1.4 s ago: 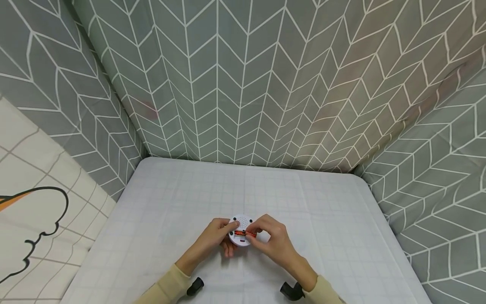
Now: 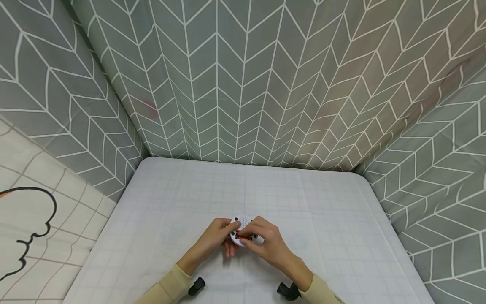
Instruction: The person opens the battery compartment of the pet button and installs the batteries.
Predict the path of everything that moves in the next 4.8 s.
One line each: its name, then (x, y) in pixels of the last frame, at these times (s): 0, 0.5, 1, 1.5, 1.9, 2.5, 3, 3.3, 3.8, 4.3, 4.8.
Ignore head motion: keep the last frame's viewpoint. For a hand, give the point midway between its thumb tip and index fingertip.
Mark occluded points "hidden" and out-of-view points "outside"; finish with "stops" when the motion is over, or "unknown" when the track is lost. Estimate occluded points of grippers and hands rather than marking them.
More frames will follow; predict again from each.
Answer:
right hand: (237, 241) (236, 243) (236, 242) (236, 243) (237, 243) (236, 242) (251, 230) (258, 229) (260, 242) (262, 248) (266, 247)

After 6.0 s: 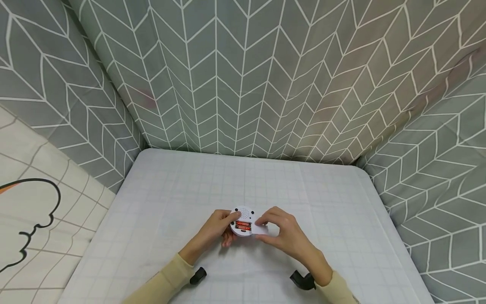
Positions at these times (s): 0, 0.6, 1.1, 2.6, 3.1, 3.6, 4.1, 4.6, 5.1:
white battery compartment cover: (260, 229) (248, 228) (250, 228) (245, 228) (245, 227) (246, 230) stops
right hand: (254, 234) (243, 233) (248, 233) (246, 232) (245, 221) (245, 224) (246, 225) (249, 221) (251, 223)

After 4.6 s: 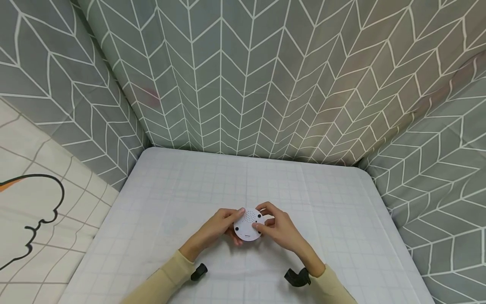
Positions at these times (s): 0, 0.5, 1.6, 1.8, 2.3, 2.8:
right hand: (252, 220) (253, 222) (253, 227) (251, 225) (251, 228) (250, 230)

